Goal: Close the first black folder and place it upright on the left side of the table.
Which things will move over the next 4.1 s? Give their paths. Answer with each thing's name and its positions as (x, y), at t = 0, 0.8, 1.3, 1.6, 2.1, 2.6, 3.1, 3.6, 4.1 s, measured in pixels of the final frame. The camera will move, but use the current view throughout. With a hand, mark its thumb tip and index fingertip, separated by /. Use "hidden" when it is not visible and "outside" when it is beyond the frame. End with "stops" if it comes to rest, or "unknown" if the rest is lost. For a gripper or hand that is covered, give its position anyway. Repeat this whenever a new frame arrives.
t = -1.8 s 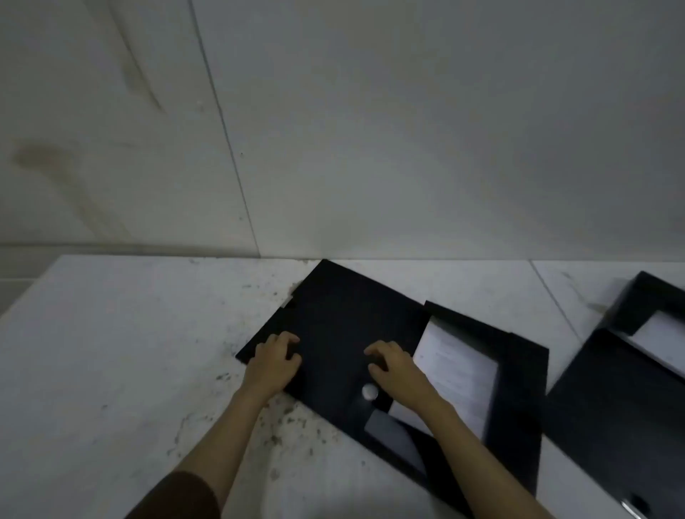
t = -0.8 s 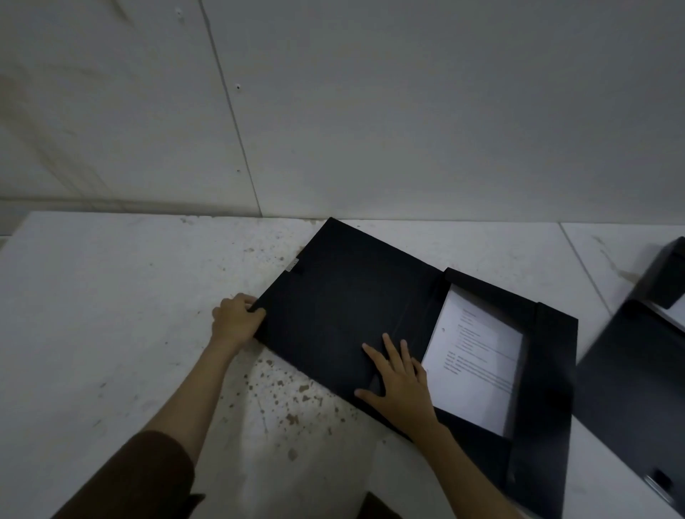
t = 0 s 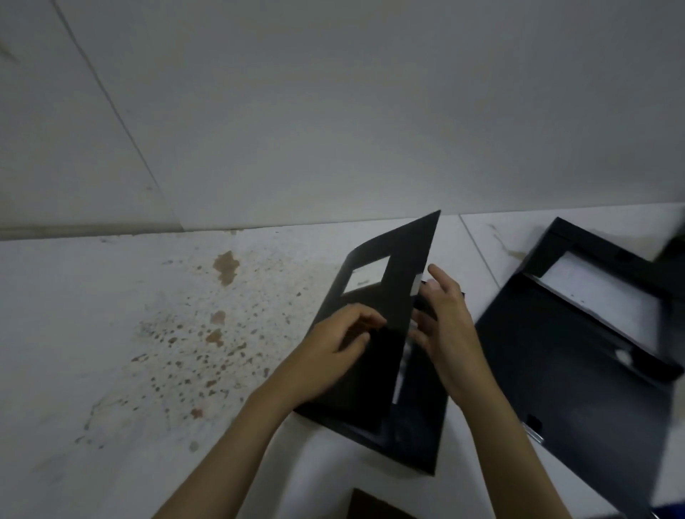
black box folder: (375, 342) (389, 364) (383, 362) (385, 365) (244, 350) outside outside outside outside
left hand: (367, 333)/(387, 320) (412, 387)/(402, 342) (381, 364)/(366, 332) (330, 353)/(311, 349) (179, 360)/(164, 379) outside outside outside outside
right hand: (422, 284)/(422, 264) (442, 387)/(460, 352) (440, 384)/(449, 371) (422, 383)/(449, 349) (291, 351)/(314, 303) outside outside outside outside

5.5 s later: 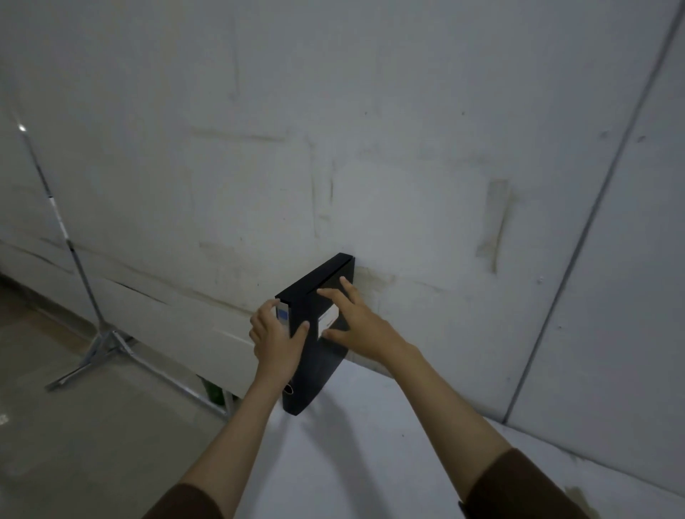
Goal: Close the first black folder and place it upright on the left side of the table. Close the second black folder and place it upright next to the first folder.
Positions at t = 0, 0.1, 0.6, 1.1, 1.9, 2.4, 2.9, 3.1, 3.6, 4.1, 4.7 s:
black box folder: (315, 330) (316, 328) (311, 312) stops
left hand: (308, 325)/(282, 304) (321, 322)/(307, 304) (547, 470)/(560, 471) outside outside unknown
right hand: (327, 334)/(321, 293) (343, 340)/(337, 303) outside/(627, 512) outside unknown

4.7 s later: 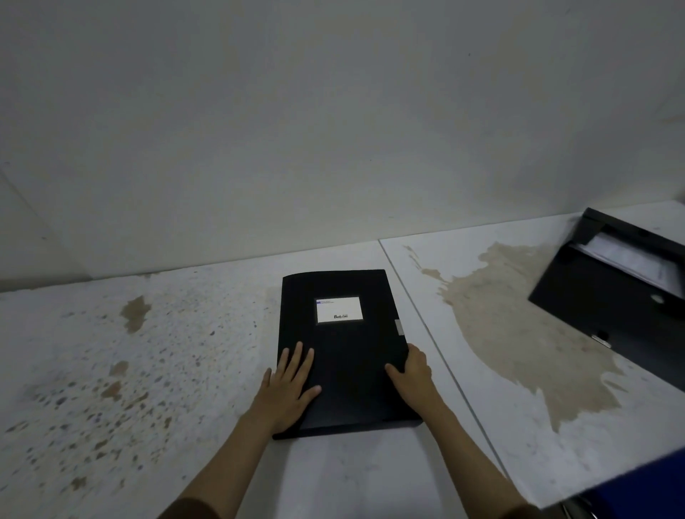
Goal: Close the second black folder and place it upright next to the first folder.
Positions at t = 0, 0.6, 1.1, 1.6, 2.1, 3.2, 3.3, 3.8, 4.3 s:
black box folder: (342, 351) (337, 338) (339, 352) (237, 345) outside outside outside outside outside
left hand: (328, 381)/(305, 342) (320, 385)/(313, 346) (316, 383)/(278, 349) (195, 352)/(161, 344) outside outside outside outside outside
right hand: (384, 369)/(400, 352) (370, 355)/(394, 324) (369, 361)/(395, 328) (298, 352)/(325, 306) outside/(3, 315) outside outside outside outside

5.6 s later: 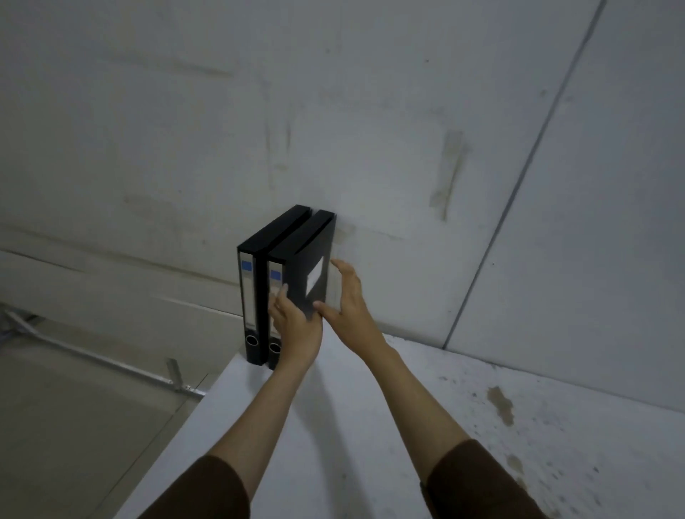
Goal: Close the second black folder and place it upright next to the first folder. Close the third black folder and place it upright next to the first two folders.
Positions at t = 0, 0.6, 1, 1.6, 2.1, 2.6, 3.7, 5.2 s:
black box folder: (303, 284) (420, 338) stops
left hand: (320, 306)/(287, 283) (583, 487)/(593, 473) outside outside outside outside outside outside
right hand: (316, 304)/(332, 261) (658, 510)/(636, 494) outside outside outside outside outside outside

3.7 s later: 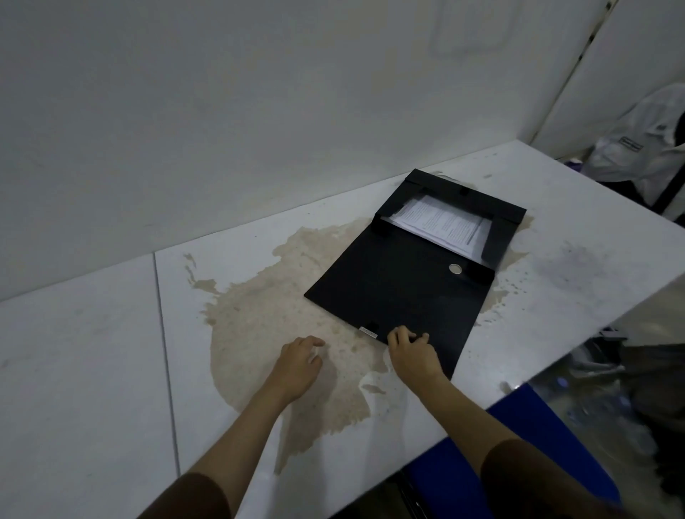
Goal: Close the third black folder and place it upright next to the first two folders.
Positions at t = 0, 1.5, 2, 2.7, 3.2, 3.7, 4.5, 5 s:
black box folder: (423, 268) (273, 336) (301, 316) (313, 327) (312, 329) (249, 311) outside outside
left hand: (317, 356)/(322, 341) (109, 288)/(145, 292) (286, 338)/(287, 305) (290, 362)/(281, 319) (296, 345)/(244, 318) (176, 322)/(142, 317) outside unknown
right hand: (408, 358)/(396, 328) (274, 396)/(274, 368) (347, 269)/(325, 280) (358, 326)/(370, 303) (338, 318)/(358, 288) (288, 289)/(303, 267) outside outside

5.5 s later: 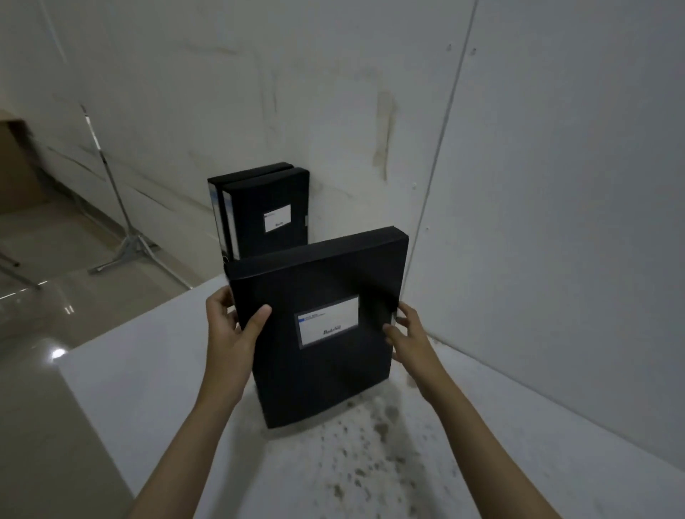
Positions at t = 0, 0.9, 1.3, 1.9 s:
black box folder: (319, 330) (249, 236) (258, 220) (266, 212)
left hand: (264, 304)/(239, 282) (234, 239)/(217, 224) (249, 229)/(215, 212) (252, 225)/(226, 219)
right hand: (383, 324)/(396, 298) (229, 234)/(233, 209) (242, 219)/(248, 198) (249, 217)/(260, 188)

